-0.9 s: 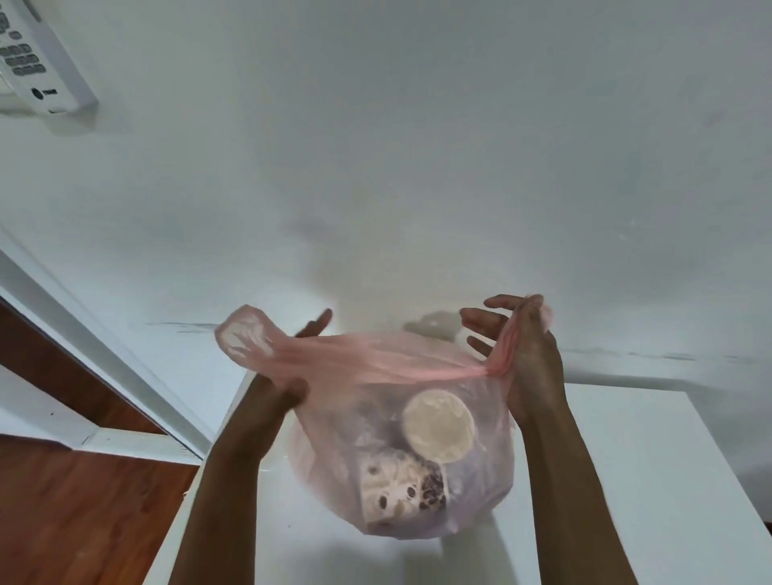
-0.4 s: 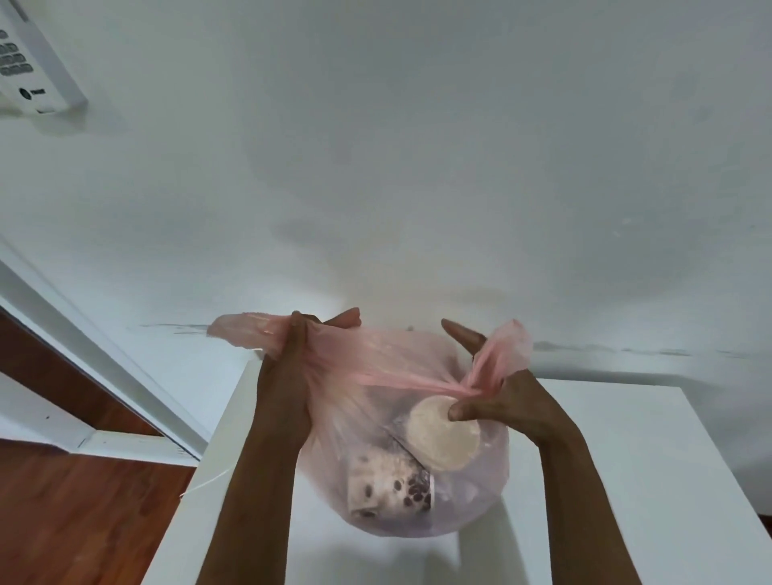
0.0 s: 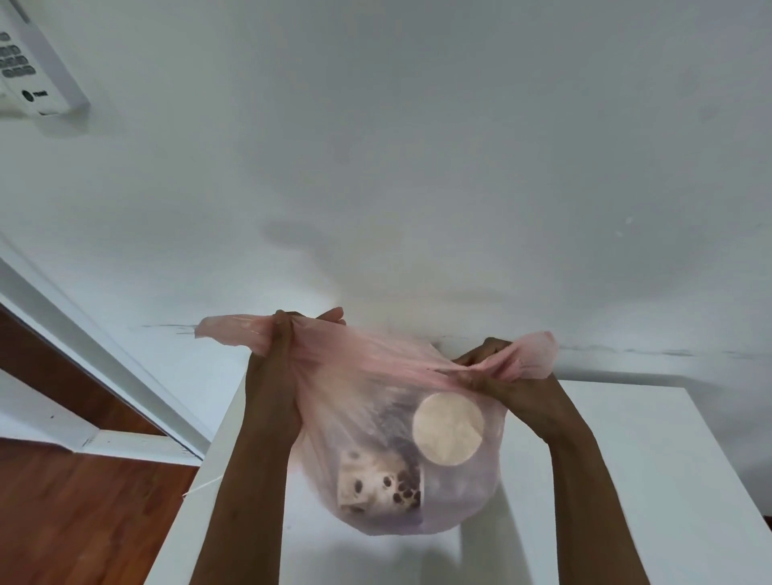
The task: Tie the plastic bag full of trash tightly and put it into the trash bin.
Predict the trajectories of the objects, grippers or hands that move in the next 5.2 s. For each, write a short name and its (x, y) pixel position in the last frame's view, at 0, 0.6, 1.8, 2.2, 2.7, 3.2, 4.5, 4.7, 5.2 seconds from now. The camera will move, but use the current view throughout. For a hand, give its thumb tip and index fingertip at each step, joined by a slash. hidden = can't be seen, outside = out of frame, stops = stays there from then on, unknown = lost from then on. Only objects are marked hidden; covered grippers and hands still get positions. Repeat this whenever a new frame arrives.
pink plastic bag of trash: (398, 434) (408, 456) (417, 472) (414, 477) (411, 475) (402, 467) (404, 470) (405, 460) (407, 425)
left hand: (288, 310)/(305, 323) (298, 314)/(301, 364) (381, 351)/(380, 356) (418, 384)/(399, 374) (404, 367)/(380, 362) (412, 384)/(395, 363) (397, 366)/(390, 381) (368, 357)/(365, 378) (330, 360)/(328, 357)
right hand: (458, 375)/(462, 374) (497, 303)/(501, 341) (452, 327)/(447, 310) (415, 361)/(418, 353) (411, 371)/(415, 394) (420, 342)/(410, 339) (423, 370)/(412, 365) (410, 367)/(419, 358) (450, 361)/(460, 366)

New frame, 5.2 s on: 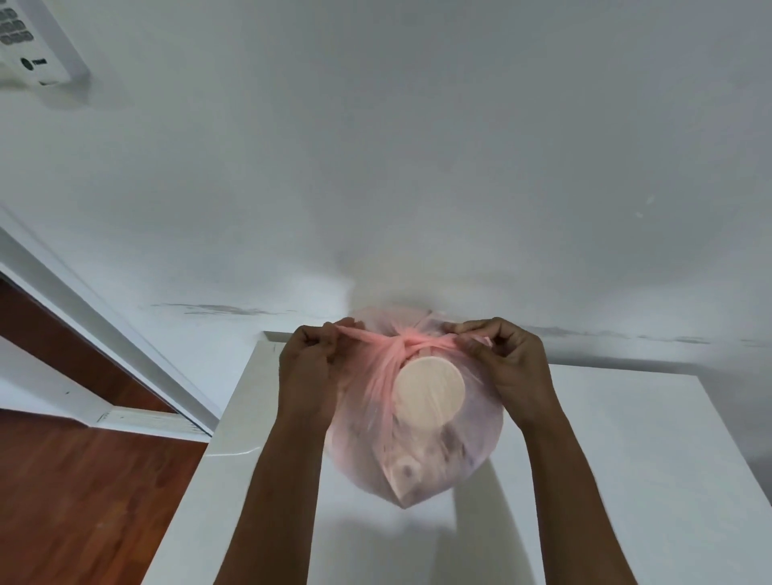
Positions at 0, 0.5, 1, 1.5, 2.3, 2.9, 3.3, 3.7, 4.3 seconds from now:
pink plastic bag of trash: (414, 405) (413, 387) (407, 382) (389, 382) (84, 458) (3, 476) (138, 502) (212, 505) (223, 516)
left hand: (337, 340)/(335, 337) (329, 341)/(322, 331) (312, 324)/(315, 330) (349, 354)/(314, 329) (4, 449)/outside outside (117, 489)/(111, 480) (191, 509)/(186, 495) (209, 519)/(207, 511)
right hand: (458, 343)/(468, 348) (472, 333)/(479, 345) (472, 335)/(484, 347) (438, 346)/(444, 325) (133, 387)/(145, 374) (35, 414)/(86, 414) (182, 461)/(198, 466) (236, 487)/(253, 490) (227, 496)/(256, 498)

